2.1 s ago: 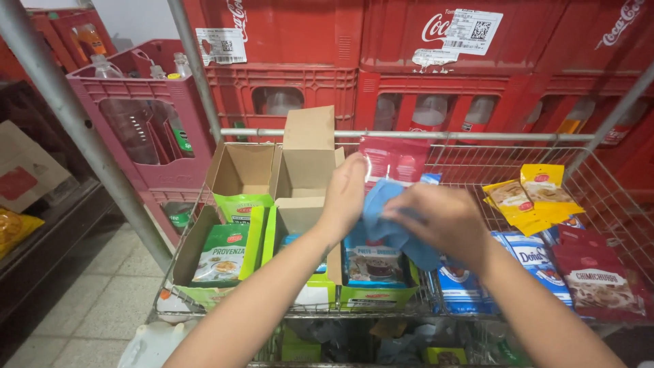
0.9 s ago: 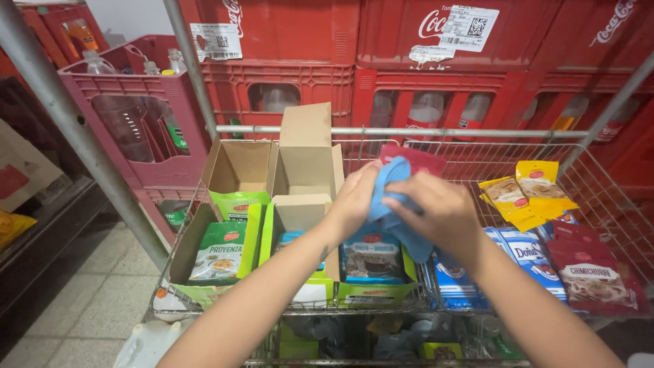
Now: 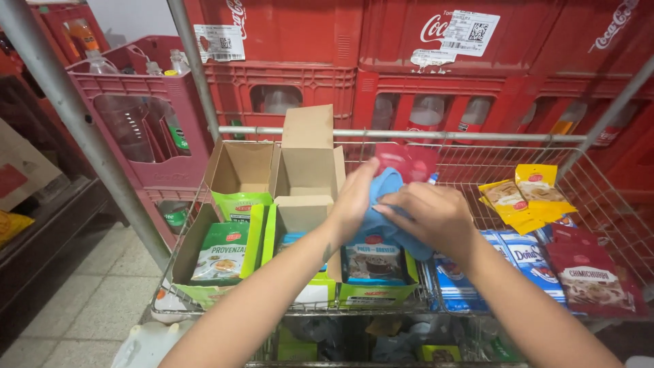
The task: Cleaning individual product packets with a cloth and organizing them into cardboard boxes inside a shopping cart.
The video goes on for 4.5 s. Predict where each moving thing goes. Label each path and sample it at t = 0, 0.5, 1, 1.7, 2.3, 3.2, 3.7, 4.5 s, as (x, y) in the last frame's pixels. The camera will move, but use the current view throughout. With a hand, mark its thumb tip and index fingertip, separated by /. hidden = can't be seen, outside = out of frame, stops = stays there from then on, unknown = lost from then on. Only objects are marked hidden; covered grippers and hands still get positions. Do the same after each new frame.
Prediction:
blue cleaning cloth: (390, 208) (424, 187) (394, 206) (394, 204) (421, 187) (422, 187) (424, 209) (443, 230)
dark red chimichurri packet: (405, 166) (389, 175) (414, 167) (379, 160) (387, 172) (386, 172) (375, 158) (392, 207)
left hand: (378, 160)/(382, 165) (379, 159)/(401, 157) (382, 167)/(403, 171) (356, 149)/(378, 144) (373, 157)/(393, 150) (375, 160)/(391, 152) (350, 144)/(368, 133) (392, 174)/(405, 177)
right hand: (382, 208)/(383, 203) (423, 169)/(426, 164) (385, 198)/(392, 193) (390, 198)/(393, 193) (416, 171)/(422, 167) (418, 171)/(424, 165) (420, 174)/(428, 192) (419, 181)/(412, 164)

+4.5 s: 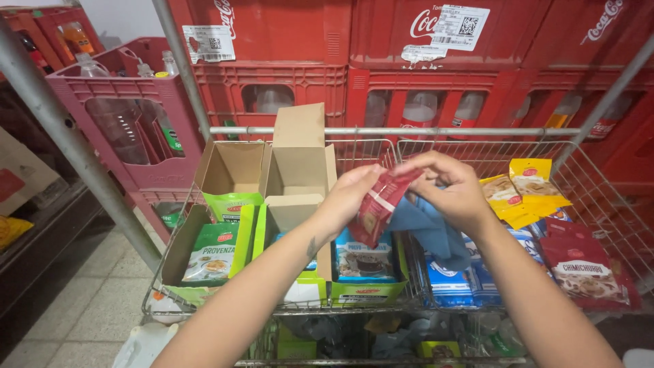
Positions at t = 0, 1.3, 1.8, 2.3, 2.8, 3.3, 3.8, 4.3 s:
blue cleaning cloth: (429, 227) (421, 204) (421, 209) stops
dark red chimichurri packet: (380, 204) (231, 110) hidden hidden hidden hidden hidden hidden
left hand: (379, 171)/(393, 174) (208, 100)/(212, 130) (236, 180)/(233, 181) (255, 185)/(255, 183) (263, 191)/(259, 182) (259, 190)/(259, 177) (250, 181)/(245, 173) (247, 183)/(239, 176)
right hand: (405, 178)/(398, 161) (436, 164)/(441, 154) (431, 167)/(434, 162) (421, 165)/(424, 166) stops

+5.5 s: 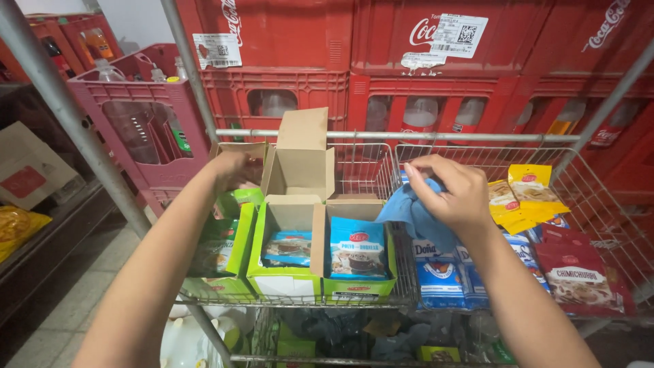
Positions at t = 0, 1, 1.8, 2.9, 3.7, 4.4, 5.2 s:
blue cleaning cloth: (411, 210) (416, 215) (432, 196) (616, 263) (635, 303) (519, 224) (406, 185)
dark red chimichurri packet: (575, 274) (575, 274) (575, 274) (575, 274) (573, 262) (457, 189) (343, 146)
left hand: (251, 158)/(259, 167) (314, 215)/(316, 202) (342, 158)/(333, 163) (373, 179)/(361, 184) (370, 179)/(360, 187) (394, 210)/(396, 160) (331, 154)/(340, 157)
right hand: (406, 168)/(408, 170) (406, 173)/(409, 174) (444, 147)/(445, 148) (578, 222)/(597, 218) (594, 256)/(591, 248) (488, 173)/(489, 169) (400, 128)/(406, 119)

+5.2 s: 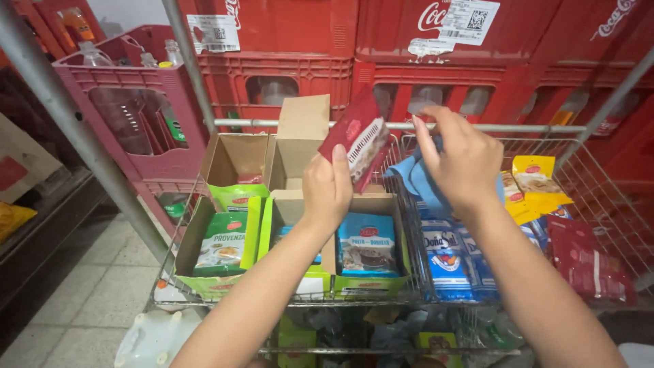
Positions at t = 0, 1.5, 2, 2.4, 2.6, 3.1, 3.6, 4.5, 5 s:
blue cleaning cloth: (421, 182) (380, 181) (391, 173) (382, 178) (375, 182) (366, 188) (392, 177) (378, 178) (395, 178)
dark red chimichurri packet: (359, 141) (360, 142) (368, 171) (364, 144) (369, 141) (365, 141) (354, 143) (351, 143) (360, 151)
left hand: (345, 149)/(352, 152) (338, 150)/(353, 169) (360, 151)/(386, 148) (347, 150)/(362, 140) (345, 153)/(371, 150) (341, 141)/(364, 131) (321, 128)/(360, 123) (325, 133)/(349, 118) (339, 135)/(363, 113)
right hand: (416, 122)/(424, 113) (378, 170)/(380, 148) (394, 153)/(392, 133) (388, 166)/(385, 145) (379, 173)/(365, 157) (373, 183)/(356, 165) (398, 157)/(398, 136) (386, 167)/(379, 144) (398, 155)/(397, 132)

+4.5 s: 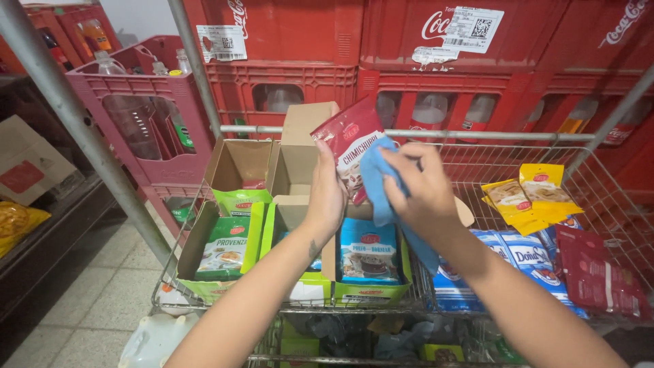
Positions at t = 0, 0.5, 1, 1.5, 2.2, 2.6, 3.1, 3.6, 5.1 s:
blue cleaning cloth: (381, 184) (398, 185) (394, 184) (376, 195) (379, 194) (395, 186) (398, 195) (384, 192) (370, 197)
dark red chimichurri packet: (353, 149) (360, 156) (366, 163) (376, 145) (393, 144) (360, 169) (359, 163) (360, 164) (368, 161)
left hand: (328, 139)/(353, 124) (341, 140)/(366, 119) (349, 135)/(369, 121) (358, 136)/(382, 123) (369, 147)/(393, 141) (345, 129)/(378, 124) (335, 124)/(366, 131) (341, 133)/(365, 124) (361, 132)/(390, 133)
right hand: (389, 173)/(383, 151) (401, 161)/(400, 138) (401, 164)/(401, 143) (377, 186)/(371, 164) (385, 175)/(377, 153) (401, 165)/(395, 145) (398, 179)/(388, 172) (374, 205)/(372, 208) (358, 217)/(352, 214)

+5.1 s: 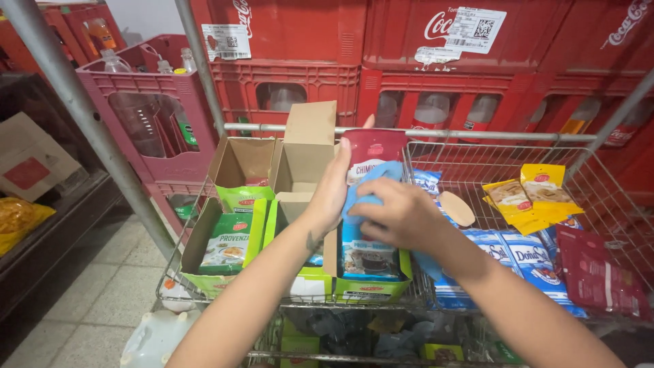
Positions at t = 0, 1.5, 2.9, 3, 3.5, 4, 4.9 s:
blue cleaning cloth: (373, 194) (399, 185) (389, 197) (398, 191) (422, 184) (403, 196) (379, 193)
dark red chimichurri packet: (372, 158) (372, 183) (365, 161) (368, 167) (373, 167) (366, 162) (374, 154)
left hand: (366, 129)/(394, 130) (362, 144)/(378, 144) (339, 133)/(361, 132) (356, 135)/(377, 132) (352, 142)/(376, 138) (341, 142)/(361, 133) (357, 152)/(374, 147)
right hand: (361, 214)/(355, 211) (395, 178)/(388, 171) (384, 195)/(378, 194) (393, 181)/(387, 179) (432, 153)/(418, 152) (401, 179)/(390, 178) (373, 199)/(364, 190)

